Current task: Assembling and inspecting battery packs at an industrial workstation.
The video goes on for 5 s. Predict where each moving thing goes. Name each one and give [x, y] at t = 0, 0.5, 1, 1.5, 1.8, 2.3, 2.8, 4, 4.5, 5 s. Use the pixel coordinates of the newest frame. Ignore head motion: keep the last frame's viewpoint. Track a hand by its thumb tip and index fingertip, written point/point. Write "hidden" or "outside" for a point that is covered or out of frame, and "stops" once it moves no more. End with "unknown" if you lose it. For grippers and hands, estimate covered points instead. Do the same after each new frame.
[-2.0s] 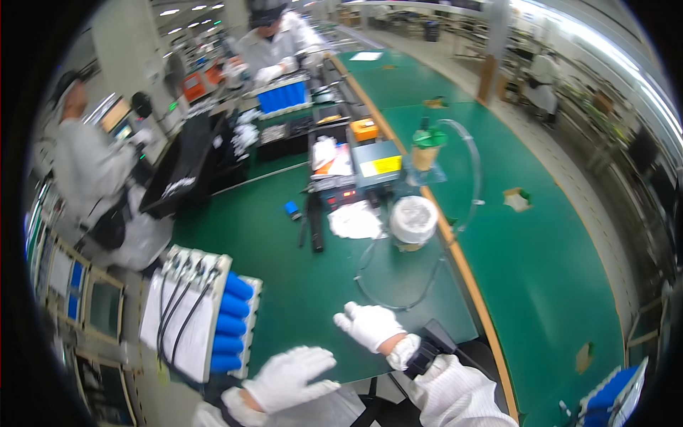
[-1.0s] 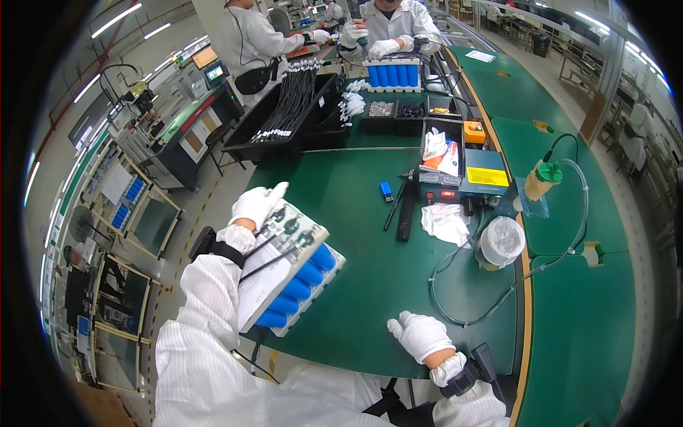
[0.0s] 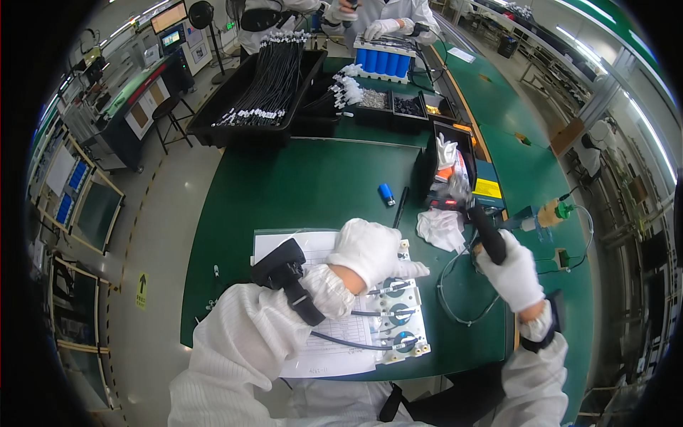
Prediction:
black torque wrench with chrome ratchet head: [486, 231] [454, 264] [443, 242] [428, 239] [425, 232] [416, 221] [430, 264] [438, 277] [446, 292] [451, 301]
left hand: [424, 272]/[385, 254] [420, 271]/[386, 253] [408, 253]/[380, 245] [390, 230]/[360, 223] [392, 237]/[367, 218] [407, 243]/[380, 229] [375, 214]/[347, 219] [380, 218]/[357, 218] [391, 224]/[361, 219] [394, 231]/[363, 223]
right hand: [484, 254]/[490, 243] [477, 283]/[481, 277] [475, 243]/[469, 238] [454, 257]/[454, 249] [441, 257]/[446, 245] [442, 237]/[449, 225] [448, 286]/[457, 277] [452, 301]/[460, 292] [457, 313]/[466, 308] [458, 323]/[470, 316]

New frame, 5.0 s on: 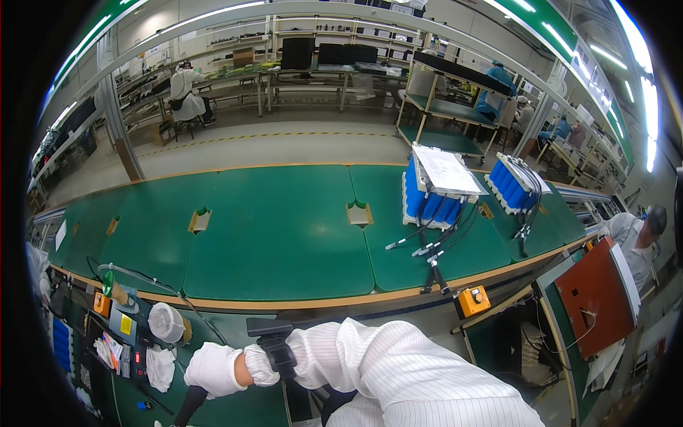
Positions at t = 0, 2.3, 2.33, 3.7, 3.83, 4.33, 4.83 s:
black torque wrench with chrome ratchet head: [192, 404] [204, 386] [205, 389] [189, 387] [145, 363] [146, 384] [146, 384]
left hand: [159, 425]/outside [164, 423]/[159, 416] [162, 423]/[164, 424] [159, 421]/outside stops
right hand: [214, 395]/[207, 382] [225, 381]/[220, 368] [225, 384]/[219, 371] [192, 365]/[181, 365] [162, 372]/[152, 362] [162, 388]/[145, 371] [167, 402]/[165, 402]

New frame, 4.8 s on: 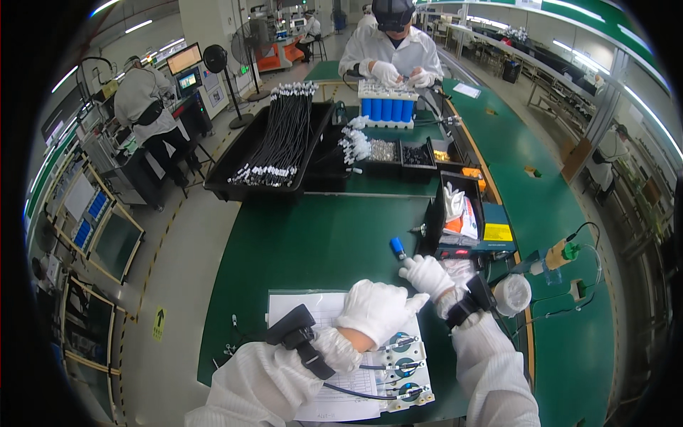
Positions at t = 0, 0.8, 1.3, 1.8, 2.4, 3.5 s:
black marker pen: [413, 253] [452, 313] [493, 380] [454, 335] [430, 352] [420, 344]
left hand: [420, 300]/[393, 309] [400, 304]/[390, 299] [378, 247]/[356, 251] [370, 261]/[352, 259] [371, 260]/[355, 260] [374, 262]/[364, 264]
right hand: [407, 275]/[406, 272] [398, 330]/[392, 332] [481, 363]/[473, 352] [442, 309]/[437, 312] [415, 326]/[408, 323] [401, 314]/[394, 312]

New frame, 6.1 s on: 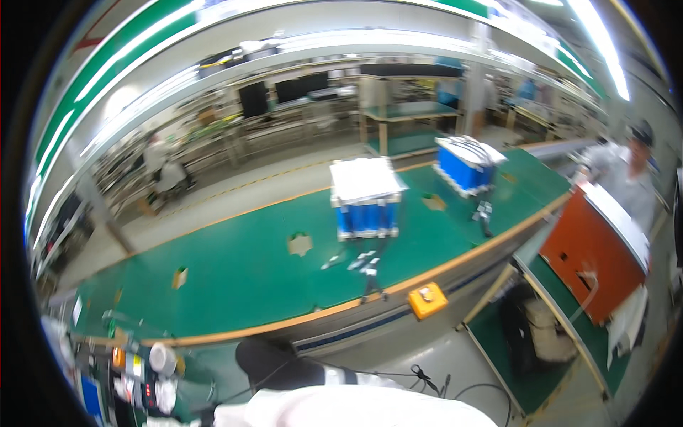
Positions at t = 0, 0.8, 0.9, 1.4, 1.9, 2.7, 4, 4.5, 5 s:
black marker pen: hidden [154, 397] [152, 399] [155, 416] [163, 413] [175, 419] [189, 401] [189, 402] [180, 400]
right hand: [156, 391]/[154, 397] [148, 415]/[159, 418] [147, 418]/[159, 420] outside outside outside [190, 421]/[198, 421] [188, 422]/[197, 423] [175, 416]/[185, 420]

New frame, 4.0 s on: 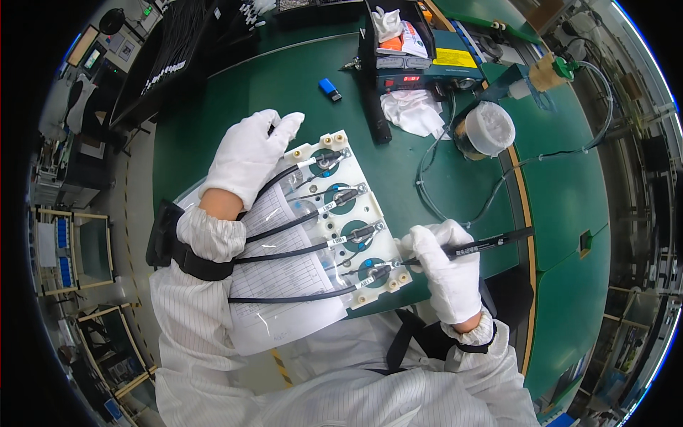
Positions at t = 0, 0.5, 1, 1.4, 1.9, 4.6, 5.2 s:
black marker pen: [470, 248] [464, 244] [452, 206] [447, 202] [436, 170] hidden [358, 117]
right hand: [415, 233]/[422, 251] [410, 228]/[417, 250] [406, 186]/[406, 207] [392, 190]/[396, 211] [390, 151]/[394, 171] [315, 140]/[319, 141] [377, 144]/[368, 124]

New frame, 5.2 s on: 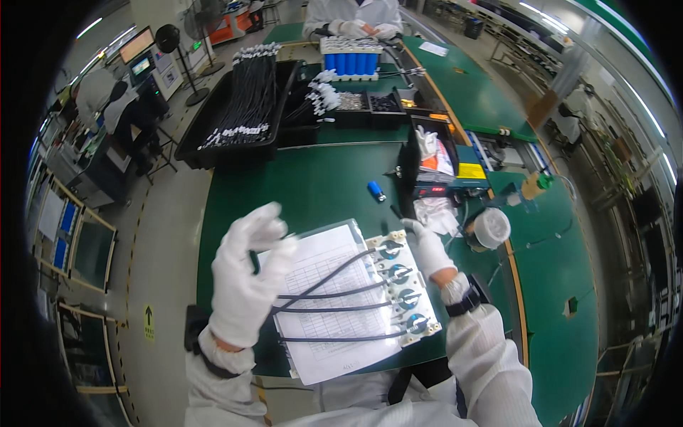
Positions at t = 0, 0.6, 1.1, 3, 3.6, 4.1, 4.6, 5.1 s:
paper form in clear plastic sleeve: [329, 301] [329, 301] [332, 137] [326, 200] stops
small blue stamp: [377, 191] [377, 191] [377, 191] [355, 185] [342, 207] [370, 198] [370, 198] hidden
left hand: [291, 245]/[274, 209] [256, 295]/[245, 284] [304, 374]/[275, 349] [318, 361]/[288, 366] [318, 360]/[290, 364] [314, 354]/[293, 357] [302, 342]/[290, 348] [296, 343]/[285, 349]
right hand: [411, 237]/[406, 221] [371, 211]/[369, 210] [375, 151]/[380, 155] [350, 169]/[349, 171] [327, 204]/[324, 200] [365, 178]/[361, 175] [408, 213]/[419, 204] [361, 204]/[357, 199]

